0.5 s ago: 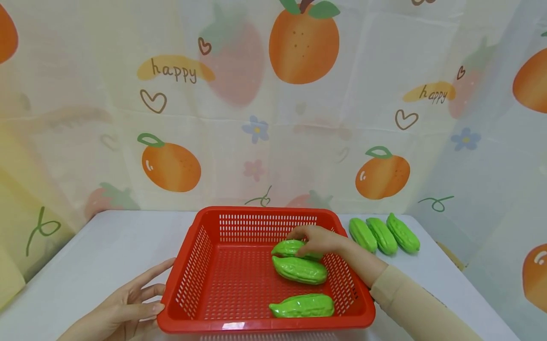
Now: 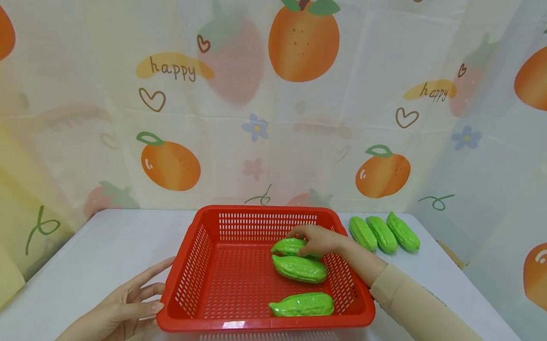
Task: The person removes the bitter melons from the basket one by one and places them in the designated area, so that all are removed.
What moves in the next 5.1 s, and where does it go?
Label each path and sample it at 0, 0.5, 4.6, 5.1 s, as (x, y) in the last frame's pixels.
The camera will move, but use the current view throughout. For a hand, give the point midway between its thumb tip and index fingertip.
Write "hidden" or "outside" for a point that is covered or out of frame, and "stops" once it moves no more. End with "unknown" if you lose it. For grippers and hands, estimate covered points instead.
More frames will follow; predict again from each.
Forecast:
green bitter melon: (297, 248) (295, 246) (326, 215) (344, 216)
right hand: (288, 246) (285, 245) (320, 206) (337, 204)

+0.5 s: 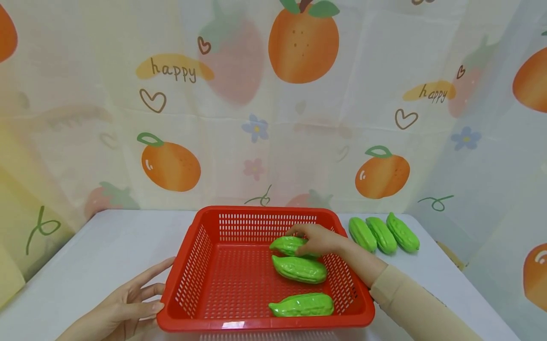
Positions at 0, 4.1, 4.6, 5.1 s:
green bitter melon: (295, 246) (326, 215) (343, 216) (357, 222)
right hand: (285, 245) (319, 206) (336, 205) (350, 208)

